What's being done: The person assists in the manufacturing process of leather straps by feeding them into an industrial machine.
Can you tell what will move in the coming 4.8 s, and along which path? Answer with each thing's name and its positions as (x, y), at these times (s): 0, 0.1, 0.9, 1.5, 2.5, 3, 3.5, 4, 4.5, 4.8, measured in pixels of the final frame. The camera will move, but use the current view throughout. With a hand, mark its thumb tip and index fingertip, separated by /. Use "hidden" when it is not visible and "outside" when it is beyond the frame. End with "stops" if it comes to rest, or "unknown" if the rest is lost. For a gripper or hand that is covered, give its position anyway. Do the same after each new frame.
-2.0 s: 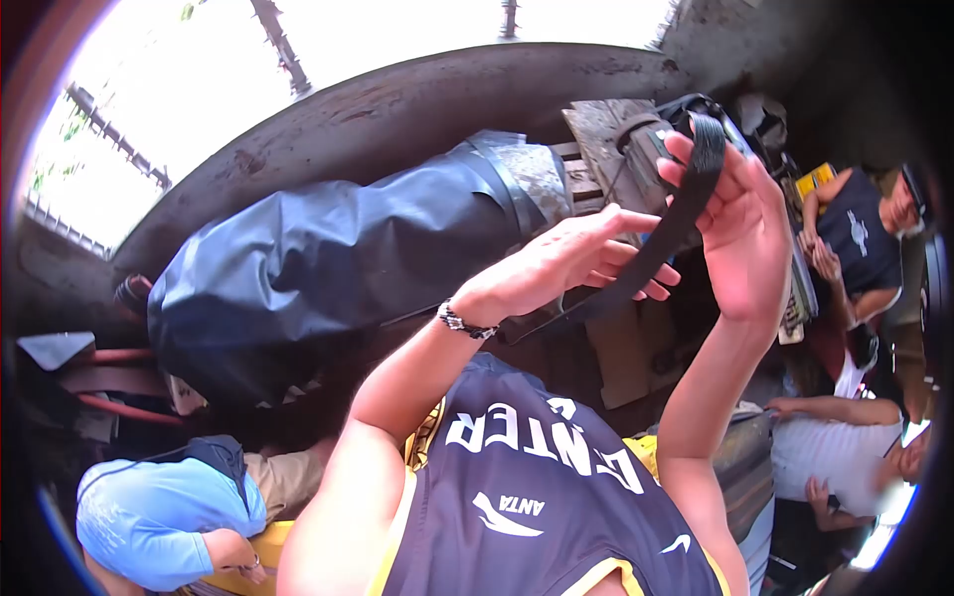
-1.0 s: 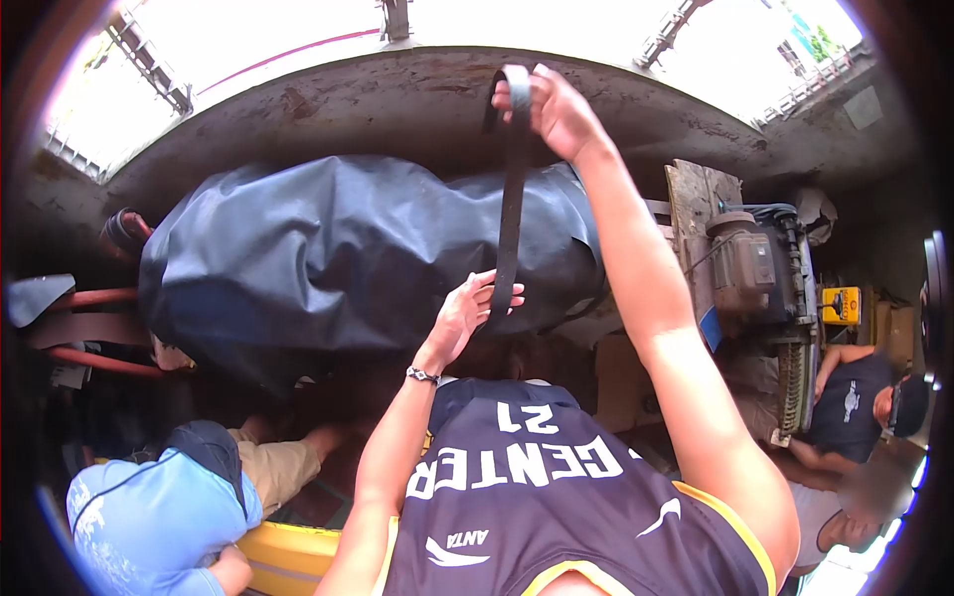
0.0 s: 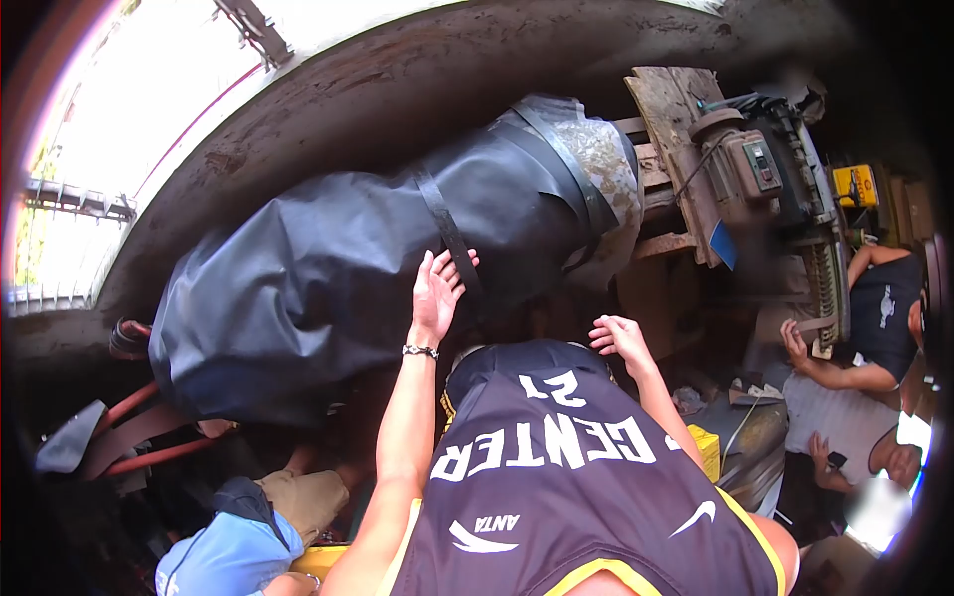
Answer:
long brown leather strap: hidden hidden hidden hidden (868, 352) (868, 352) (868, 352) (861, 360) (847, 363) (841, 371)
left hand: (425, 251)/(462, 245) (429, 250)/(458, 249) (446, 250)/(435, 236) (741, 362)/(734, 357) (756, 321)/(745, 331) (741, 313)/(732, 320) (721, 337)/(711, 333) (714, 342)/(703, 336) stops
right hand: (605, 316)/(595, 324) (616, 322)/(608, 329) (650, 380)/(639, 379) (743, 354)/(732, 350) (766, 377)/(752, 384) (797, 386)/(798, 385) (827, 388)/(830, 385) (859, 380)/(861, 370) (851, 392)/(843, 358) (839, 383)/(836, 368)

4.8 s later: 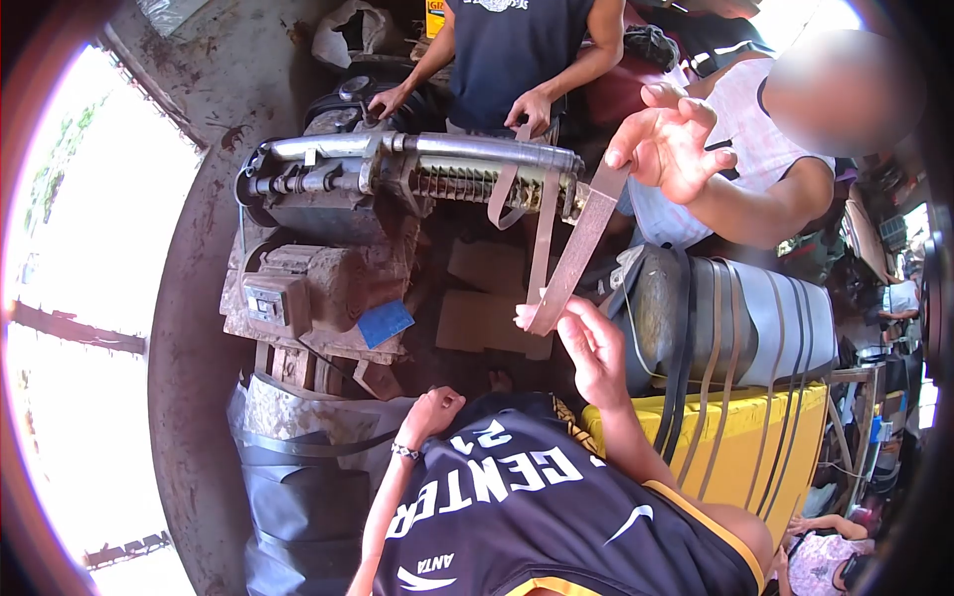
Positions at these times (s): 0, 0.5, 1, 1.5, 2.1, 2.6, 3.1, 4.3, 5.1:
long brown leather strap: (540, 316) (542, 391) (554, 422) (551, 437) (561, 414) (554, 309) (559, 286) (561, 293) (551, 299)
thin brown leather offcut strip: (501, 197) (501, 197) (501, 197) (501, 197) (501, 197) (501, 197) (522, 186) (506, 229) hidden
left hand: (462, 400)/(456, 398) (469, 322)/(528, 320) (488, 400)/(549, 407) (493, 400)/(542, 411) (504, 382)/(551, 393) (512, 294)/(514, 275) (526, 203)/(511, 180) (498, 240)/(488, 220) (516, 264)/(509, 246)
right hand: (564, 322)/(543, 302) (586, 358)/(558, 333) (627, 388)/(598, 351) (650, 411)/(621, 360) (654, 376)/(629, 331) (599, 351)/(580, 336) (587, 340)/(573, 335) (598, 325)/(585, 323) (582, 336)/(568, 333)

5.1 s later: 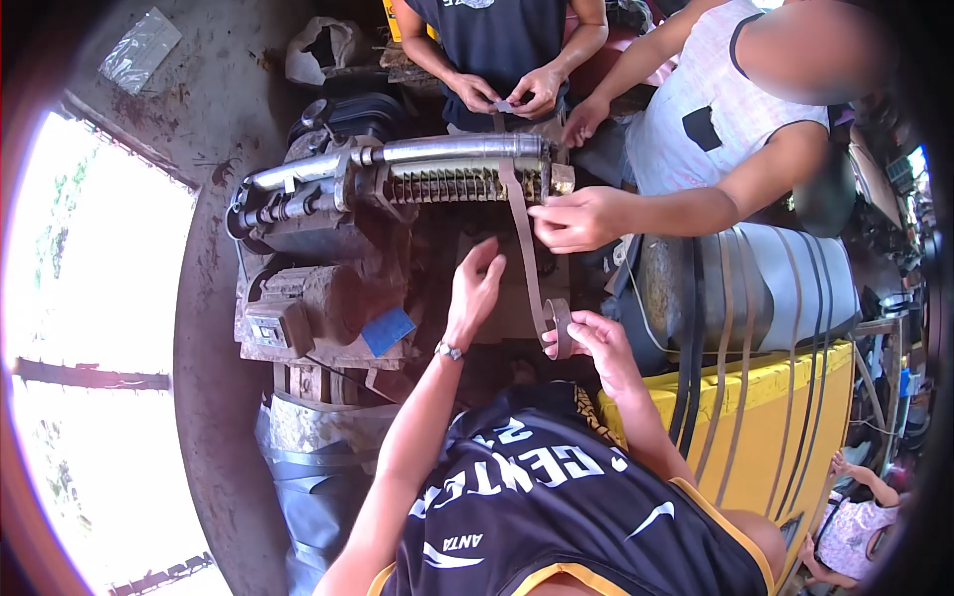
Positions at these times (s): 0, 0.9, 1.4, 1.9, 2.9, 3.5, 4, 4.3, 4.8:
long brown leather strap: (534, 291) (491, 339) (458, 408) (408, 505) (455, 565) (440, 506) (466, 514) (481, 518) (584, 326)
left hand: (500, 258)/(493, 240) (471, 356)/(479, 348) (457, 398)/(470, 385) (451, 428)/(461, 410) (474, 448)/(503, 435) (430, 439)/(491, 443) unknown
right hand: (571, 324)/(557, 323) (571, 374)/(555, 367) (536, 493)/(510, 468) (513, 543)/(489, 532) (429, 529)/(399, 490) unknown

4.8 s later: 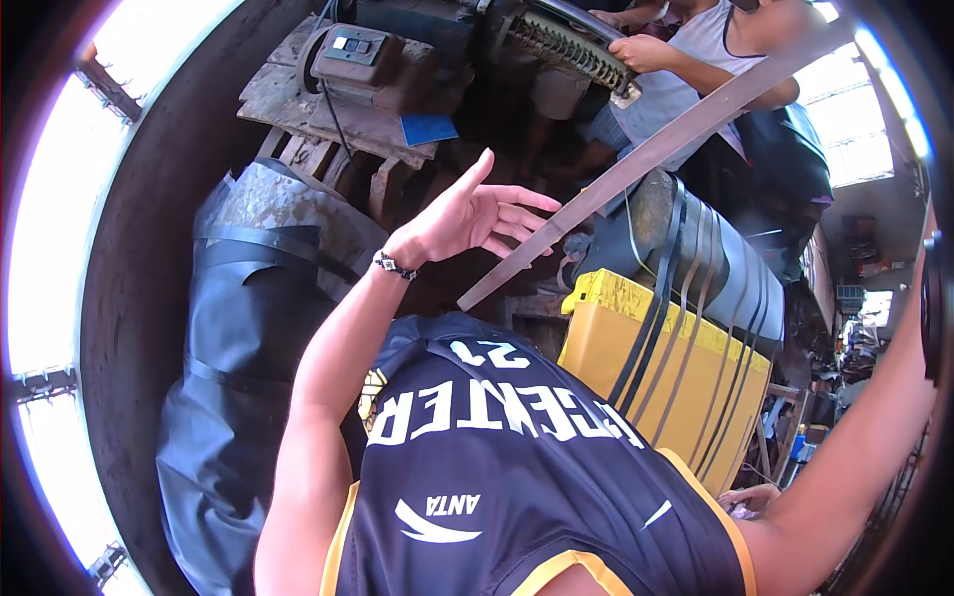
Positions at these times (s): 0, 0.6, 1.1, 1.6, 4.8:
long brown leather strap: (663, 145) (676, 133) (665, 125) (627, 93) (613, 22)
left hand: (487, 146)/(556, 206) (469, 148)/(542, 209) (455, 154)/(533, 209) (384, 156)/(493, 170) (463, 225)/(446, 174)

